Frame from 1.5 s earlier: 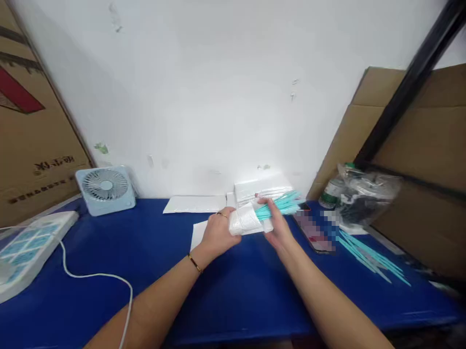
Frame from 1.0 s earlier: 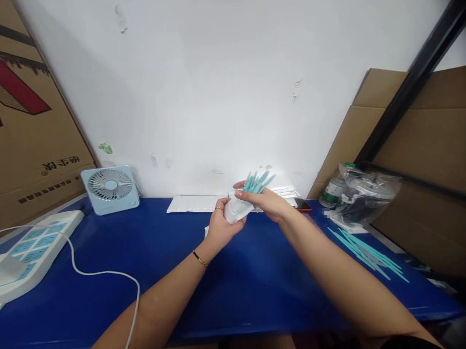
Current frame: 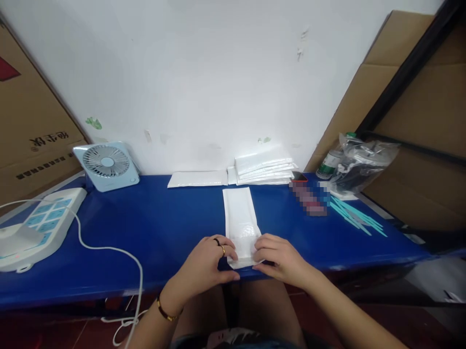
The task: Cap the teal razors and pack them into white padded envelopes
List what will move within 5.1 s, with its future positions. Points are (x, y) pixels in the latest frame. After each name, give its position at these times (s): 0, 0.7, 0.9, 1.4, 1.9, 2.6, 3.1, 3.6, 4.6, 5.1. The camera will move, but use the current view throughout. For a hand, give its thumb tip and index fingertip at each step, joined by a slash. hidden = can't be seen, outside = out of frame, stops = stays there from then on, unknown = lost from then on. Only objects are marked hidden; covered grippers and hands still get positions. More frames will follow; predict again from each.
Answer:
white padded envelope: (241, 226) (242, 223) (242, 220) (253, 158) (262, 154) stops
white padded envelope: (198, 179) (198, 179) (198, 179) (198, 179) (194, 178) (212, 199) (228, 191) (224, 175) (182, 152) (176, 197)
left hand: (239, 278)/(240, 262) (244, 261)/(244, 252) (243, 255)/(243, 255) (218, 215)/(205, 193) (222, 221)/(209, 197) (197, 183)/(201, 183) (217, 164)/(209, 159) (216, 142)/(194, 136) (178, 108)/(164, 98) (217, 203)/(217, 179)
right hand: (257, 267)/(257, 265) (257, 259)/(255, 256) (253, 263)/(254, 254) (276, 141)/(276, 146) (229, 180)/(226, 171) (245, 213)/(237, 213) (250, 227)/(246, 189) (243, 214)/(241, 190) (240, 219)/(236, 205) (259, 200)/(256, 201)

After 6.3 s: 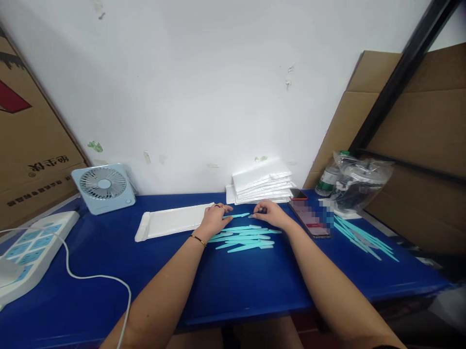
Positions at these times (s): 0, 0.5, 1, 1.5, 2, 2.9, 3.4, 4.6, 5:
teal razor: (242, 228) (244, 222) (239, 216) (244, 221) hidden hidden hidden hidden hidden
teal razor: (262, 231) (262, 231) (262, 231) (253, 225) (242, 218) (242, 219) hidden hidden hidden
teal razor: hidden hidden hidden hidden (221, 241) (221, 241) (212, 241) (241, 230) (239, 226)
left hand: (232, 216)/(233, 212) (236, 222)/(234, 226) (235, 221)/(237, 214) (238, 215)/(240, 216) (234, 217)/(233, 217) (234, 222)/(233, 225) (218, 240)/(216, 235) (236, 231)/(233, 232) (233, 223)/(232, 218)
right hand: (253, 217)/(255, 214) (252, 221)/(253, 220) (265, 216)/(266, 217) (269, 229)/(269, 225) (253, 220)/(254, 217) (258, 226)/(261, 224) (258, 216)/(258, 217) (248, 232)/(248, 231) (258, 225)/(259, 224)

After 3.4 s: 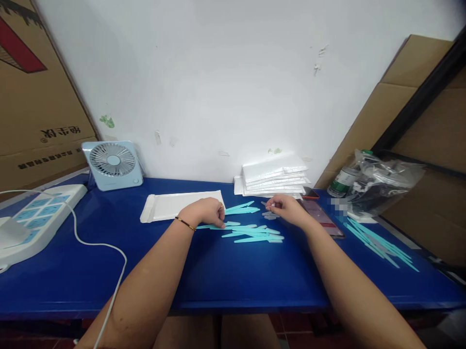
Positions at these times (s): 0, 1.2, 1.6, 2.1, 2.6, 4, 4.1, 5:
teal razor: (217, 228) (248, 220) (246, 216) hidden hidden hidden hidden hidden
left hand: (224, 227)/(222, 222) (244, 220)/(240, 221) (240, 212)/(239, 207) (248, 219)/(244, 219) (241, 216)/(242, 205) (248, 213)/(245, 219) (244, 208)/(242, 214) (246, 218)/(245, 210)
right hand: (267, 207)/(267, 209) (255, 222)/(256, 221) (267, 216)/(267, 215) (262, 219)/(263, 219) (273, 235)/(269, 228) (266, 215)/(265, 214) (267, 211)/(266, 211) (278, 243)/(273, 235)

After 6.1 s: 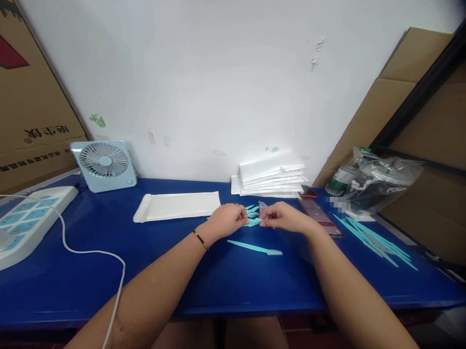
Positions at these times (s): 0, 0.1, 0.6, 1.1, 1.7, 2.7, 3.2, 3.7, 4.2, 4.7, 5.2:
teal razor: (252, 222) (248, 223) (240, 222) hidden hidden hidden hidden hidden hidden hidden hidden
teal razor: (255, 248) (255, 248) (262, 252) (249, 208) (244, 200) (246, 235) stops
teal razor: hidden hidden hidden hidden hidden (251, 223) (249, 210) (250, 209) (249, 229) stops
left hand: (248, 221)/(244, 223) (244, 217)/(241, 220) (255, 250)/(250, 249) (243, 214)/(238, 215) (237, 204)/(234, 205) (241, 224)/(240, 223) (236, 212)/(235, 216) (236, 210)/(236, 214) (236, 219)/(236, 218) (241, 207)/(240, 209) (241, 205)/(240, 208)
right hand: (262, 224)/(262, 224) (263, 220)/(264, 224) (268, 214)/(266, 217) (260, 209)/(256, 206) (269, 192)/(267, 192) (269, 224)/(267, 221) (269, 211)/(269, 211) (264, 211)/(263, 211) (267, 218)/(265, 216) (268, 203)/(266, 204) (262, 200)/(260, 201)

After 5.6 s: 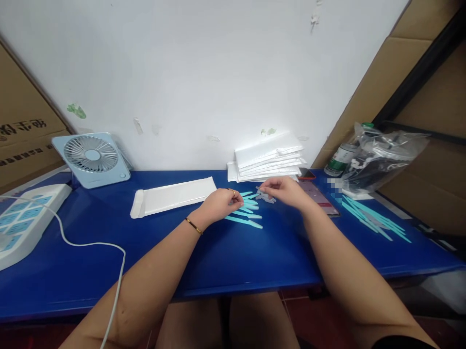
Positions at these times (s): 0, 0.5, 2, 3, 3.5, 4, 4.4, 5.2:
left hand: (242, 203)/(242, 204) (234, 200)/(233, 202) (233, 188)/(232, 193) (231, 198)/(229, 202) (235, 203)/(234, 206) (229, 201)/(230, 204) (231, 202)/(231, 204) (241, 208)/(239, 203)
right hand: (261, 192)/(260, 192) (270, 202)/(268, 202) (265, 177)/(267, 183) (265, 202)/(265, 200) (262, 200)/(262, 201) (266, 200)/(265, 201) (262, 203)/(260, 202) (259, 201)/(259, 201)

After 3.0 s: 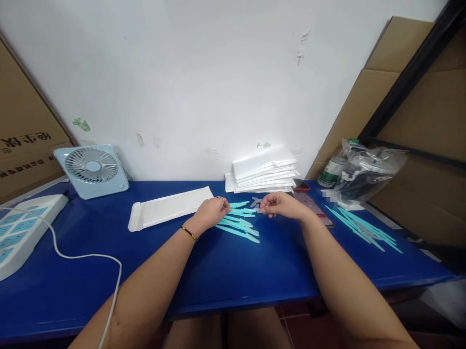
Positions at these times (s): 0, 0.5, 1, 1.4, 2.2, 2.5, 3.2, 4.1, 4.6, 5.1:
left hand: (229, 209)/(227, 213) (233, 214)/(232, 217) (227, 212)/(228, 215) (229, 213)/(229, 215) (239, 219)/(236, 214) (240, 220)/(239, 214) (224, 206)/(225, 205) (226, 202)/(227, 203) (230, 206)/(231, 207) (228, 207)/(231, 210)
right hand: (262, 213)/(262, 211) (260, 211)/(259, 212) (263, 211)/(262, 212) (259, 214)/(257, 213) (256, 212)/(256, 211) (252, 210)/(252, 210) (252, 203)/(253, 202) (256, 198)/(252, 197) (256, 204)/(254, 202) (251, 209)/(248, 208)

